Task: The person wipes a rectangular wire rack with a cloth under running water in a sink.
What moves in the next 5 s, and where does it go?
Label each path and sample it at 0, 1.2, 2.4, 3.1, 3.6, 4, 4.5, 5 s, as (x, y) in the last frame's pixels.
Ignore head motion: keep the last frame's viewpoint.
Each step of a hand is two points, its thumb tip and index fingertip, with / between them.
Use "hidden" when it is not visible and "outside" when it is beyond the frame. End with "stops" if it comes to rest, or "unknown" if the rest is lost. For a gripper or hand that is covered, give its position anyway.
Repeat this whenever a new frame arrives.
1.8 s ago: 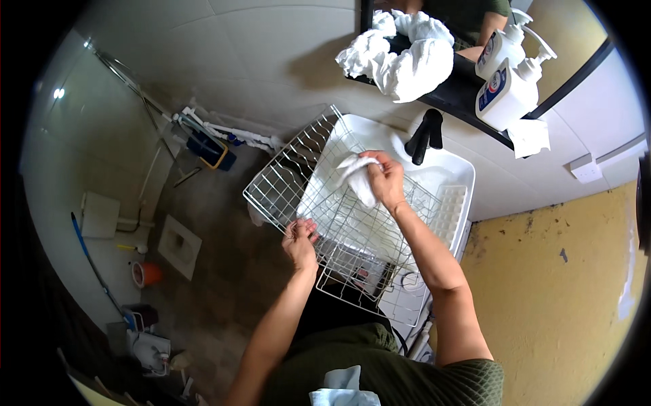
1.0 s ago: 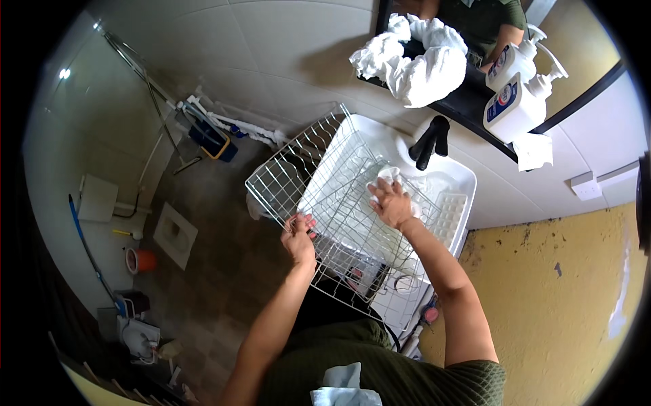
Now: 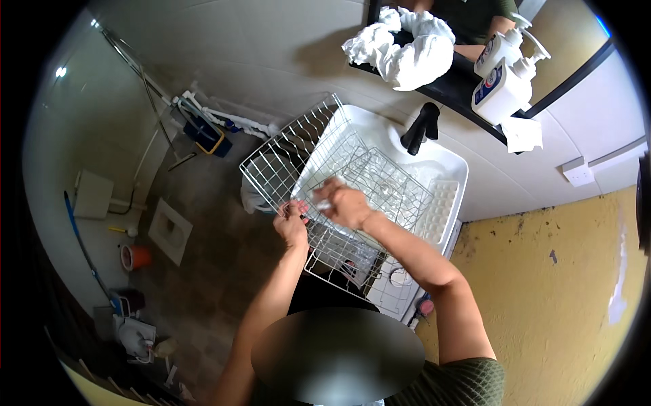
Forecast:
white cloth: (331, 196) (382, 222) (373, 178) (405, 180) (414, 184) (425, 180) (379, 192) (412, 212)
right hand: (329, 210)/(319, 195) (397, 222)/(385, 218) (373, 189)/(368, 178) (404, 183)/(402, 175) (406, 180)/(415, 177) (429, 161)/(435, 168) (381, 198)/(378, 189) (413, 214)/(411, 209)

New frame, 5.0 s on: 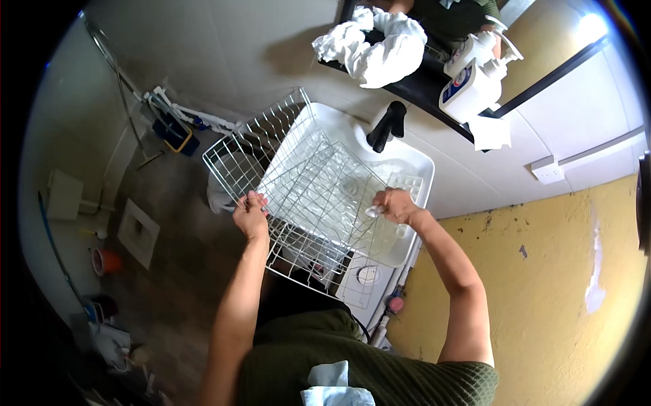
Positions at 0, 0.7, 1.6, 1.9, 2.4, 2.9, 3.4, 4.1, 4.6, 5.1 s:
white cloth: (377, 209) (362, 206) (354, 176) (352, 179) (309, 164) (390, 169) (400, 186) (400, 186) (400, 186) (392, 173)
flat rectangular wire rack: (325, 195) (323, 192) (321, 190) (323, 190) (323, 189) (326, 193) (323, 189) (355, 168) (300, 184) (282, 206)
left hand: (252, 192)/(256, 194) (250, 188)/(253, 191) (250, 192)/(254, 194) (251, 193)/(254, 195) (249, 195)/(253, 197) (252, 194)/(255, 196) (242, 193)/(255, 194) (232, 183)/(199, 167) (245, 190)/(263, 207) (210, 195)/(225, 205)
right hand: (378, 211)/(376, 206) (368, 206)/(360, 198) (365, 181)/(359, 173) (335, 186)/(332, 176) (316, 170)/(311, 164) (395, 168)/(393, 161) (368, 232)/(352, 223) (432, 167)/(423, 164) (354, 126)/(348, 121) (383, 188)/(384, 171)

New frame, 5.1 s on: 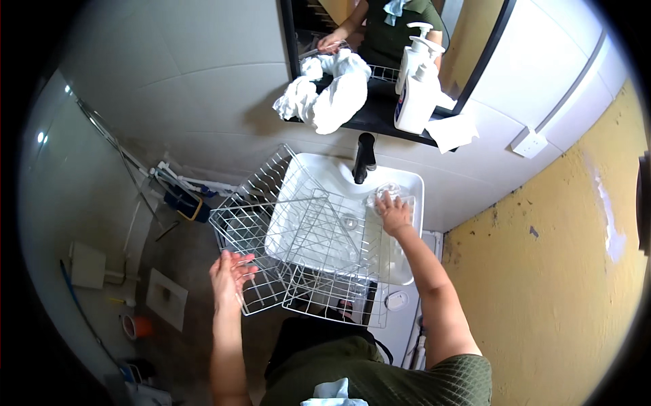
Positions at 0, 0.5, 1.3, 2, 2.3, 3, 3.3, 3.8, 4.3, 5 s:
white cloth: (388, 199) (374, 197) (359, 209) (325, 209) (341, 206) (353, 211) (367, 210) (367, 210) (367, 210) (379, 211)
flat rectangular wire rack: (287, 250) (299, 240) (325, 224) (326, 227) (327, 226) (327, 230) (322, 228) (323, 225) (324, 224) (339, 221)
left hand: (223, 249)/(237, 256) (245, 232)/(260, 236) (265, 202)/(279, 212) (267, 199)/(278, 210) (270, 199)/(279, 209) (268, 204)/(278, 213) (268, 202)/(280, 211) (271, 197)/(283, 208) (273, 196)/(284, 206) (281, 185)/(295, 192)
right hand: (384, 215)/(381, 199) (378, 196)/(380, 186) (365, 214)/(362, 208) (338, 228)/(325, 220) (346, 219)/(333, 209) (347, 224)/(339, 215) (306, 218)/(304, 216) (306, 213)/(305, 211) (313, 210)/(312, 209) (382, 211)/(383, 206)

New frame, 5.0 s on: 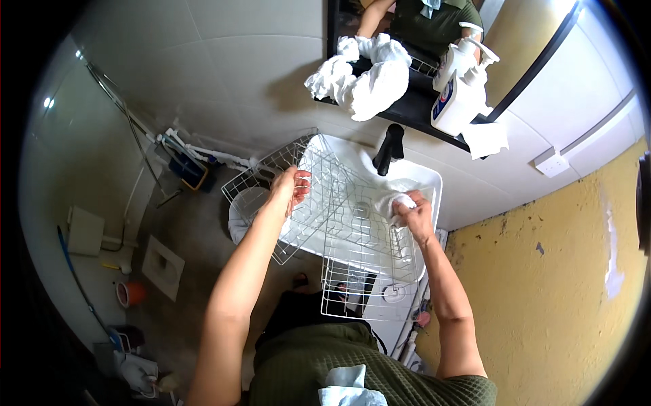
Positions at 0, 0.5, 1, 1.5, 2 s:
white cloth: (398, 207) (371, 198) (377, 187) (414, 215) (423, 233)
flat rectangular wire rack: (352, 210) (347, 205) (364, 194) (362, 197) (362, 219)
left hand: (295, 167)/(308, 175) (292, 166)/(303, 171) (290, 166)/(292, 166) (296, 170)/(298, 168) (297, 173)/(305, 174)
right hand: (396, 205)/(397, 200) (364, 192)/(373, 184) (350, 217)/(347, 204) (403, 237)/(406, 228) (424, 248)/(428, 241)

